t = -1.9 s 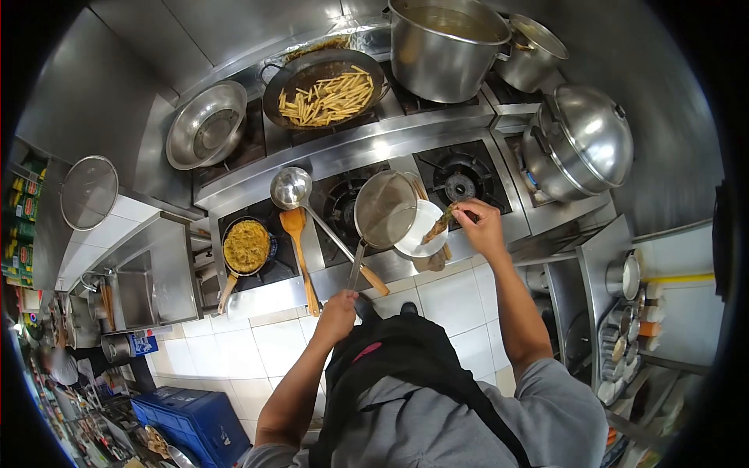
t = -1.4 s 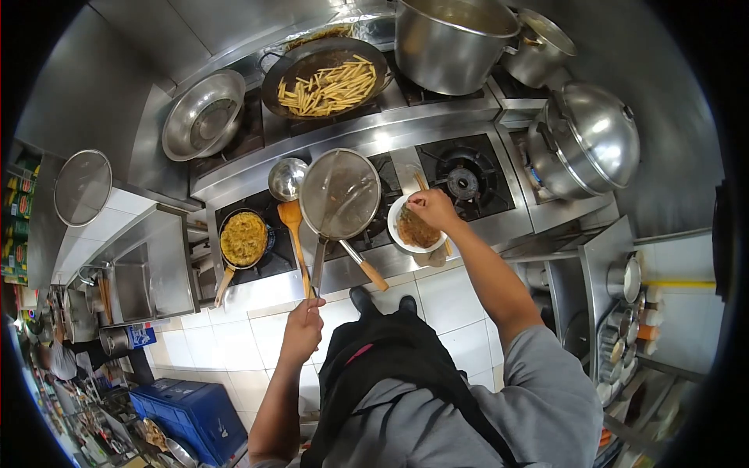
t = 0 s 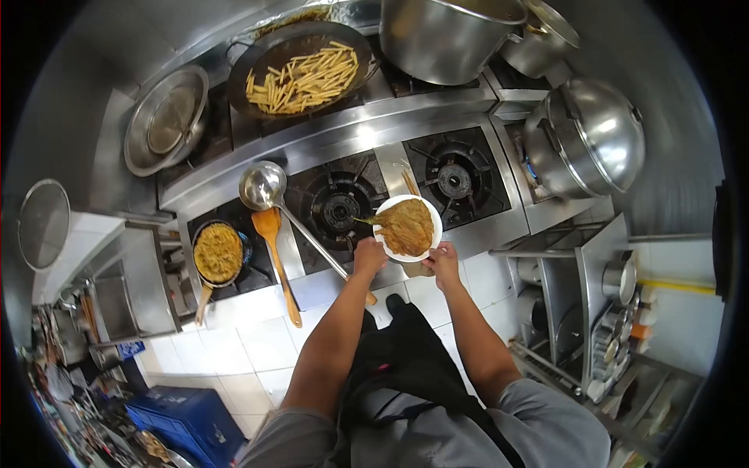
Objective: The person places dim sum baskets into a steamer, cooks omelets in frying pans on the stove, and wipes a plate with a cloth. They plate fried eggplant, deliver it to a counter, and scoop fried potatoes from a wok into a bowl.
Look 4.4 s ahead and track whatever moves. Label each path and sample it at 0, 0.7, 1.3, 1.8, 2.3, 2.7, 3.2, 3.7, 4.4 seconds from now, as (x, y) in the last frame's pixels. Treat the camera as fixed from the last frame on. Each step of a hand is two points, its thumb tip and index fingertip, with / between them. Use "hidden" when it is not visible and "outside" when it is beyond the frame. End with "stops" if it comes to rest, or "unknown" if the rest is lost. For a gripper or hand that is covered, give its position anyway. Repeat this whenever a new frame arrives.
fried eggplant with stem: (405, 226) (274, 338) (194, 462) outside outside outside outside outside outside
round white plate: (407, 228) (255, 369) outside outside outside outside outside outside outside
left hand: (379, 241)/(381, 244) (270, 370)/(260, 359) outside outside outside outside outside outside outside
right hand: (430, 245)/(434, 242) (326, 328)/(321, 322) (193, 402)/(197, 401) (195, 376)/(198, 373) (143, 452)/(144, 450) outside outside outside outside

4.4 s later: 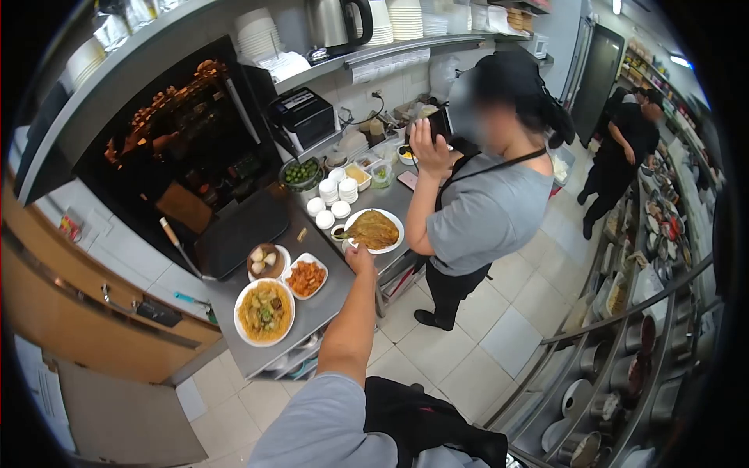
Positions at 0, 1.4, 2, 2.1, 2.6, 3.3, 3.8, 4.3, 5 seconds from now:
left hand: (362, 239)/(359, 245) (435, 438)/(431, 437) outside outside unknown
right hand: (596, 431)/(593, 431) outside unknown

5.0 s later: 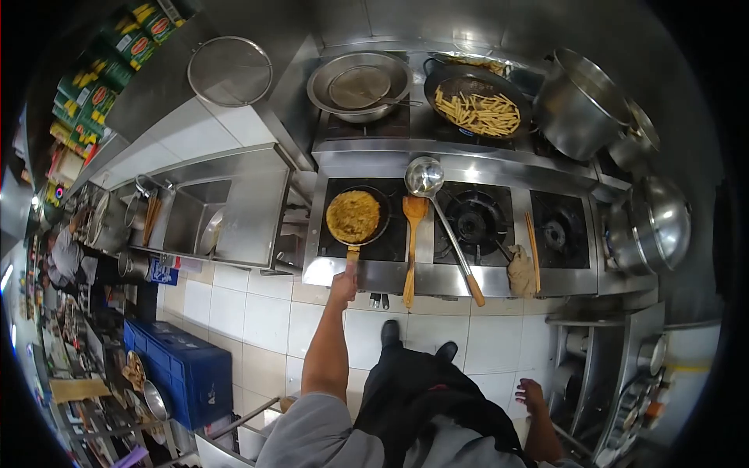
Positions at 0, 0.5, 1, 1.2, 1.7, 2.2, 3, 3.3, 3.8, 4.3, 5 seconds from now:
long-handled mesh strainer: (359, 87) (359, 87) (359, 87) (359, 87) (359, 87) (359, 87) (359, 87) (381, 76) (451, 71) (461, 95) (503, 102)
small frying pan with wooden handle: (357, 216) (340, 199) (335, 184) (339, 192) (349, 194) (363, 217) stops
round yellow omelet: (353, 216) (346, 191) (341, 180) (338, 189) (350, 192) (363, 217) stops
batch of french fries: (477, 112) (477, 112) (477, 112) (477, 112) (477, 112) (477, 112) (477, 112) (477, 112) (477, 112) (477, 112) (498, 102)
left hand: (347, 260)/(350, 281) (312, 238)/(305, 258) (291, 212)/(281, 233) (306, 228)/(302, 252) (308, 222)/(299, 244) (336, 252)/(333, 272) (389, 115)/(406, 123) (415, 92)/(416, 87) (437, 99)/(430, 103) (439, 100)/(443, 108) (484, 124)/(487, 126)
right hand: (523, 379)/(520, 378) (506, 384)/(504, 384) (490, 375)/(488, 376) (484, 376)/(482, 375) (488, 383)/(486, 382) (485, 384)/(482, 383) (522, 365)/(519, 366) (569, 329)/(566, 328) (542, 365)/(538, 365) (542, 364)/(537, 364) (471, 428)/(467, 426)

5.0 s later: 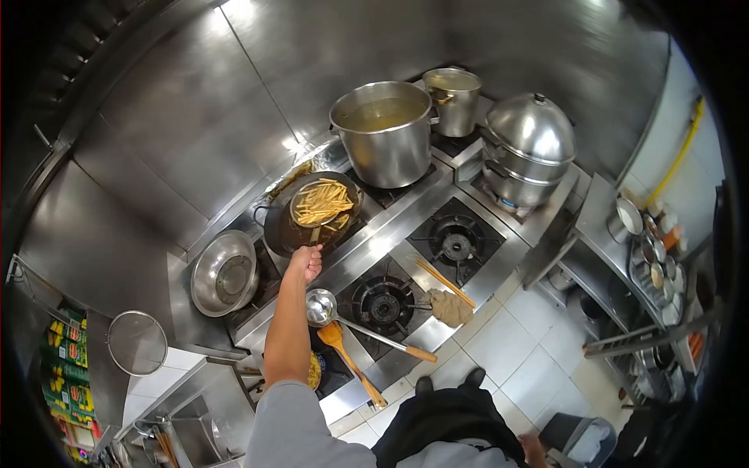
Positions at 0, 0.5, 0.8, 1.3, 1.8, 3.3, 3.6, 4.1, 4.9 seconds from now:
long-handled mesh strainer: (321, 205) hidden hidden hidden hidden (342, 214) (340, 210) (275, 203) (313, 205)
batch of french fries: (322, 202) hidden hidden hidden (308, 213) (352, 227) (373, 245) (362, 256) (424, 268)
shallow steel mixing bowl: hidden hidden hidden hidden hidden (377, 237) (377, 233) (368, 244) (429, 256)
left hand: (316, 245)/(318, 243) (512, 337)/(515, 334) (546, 413)/(548, 409) (545, 408)/(547, 405) (375, 267)/(383, 262) (317, 314)/(319, 310) (329, 323)/(325, 314) (281, 272)/(287, 273) (304, 253)/(309, 255)
right hand: (523, 430)/(518, 431) outside outside unknown

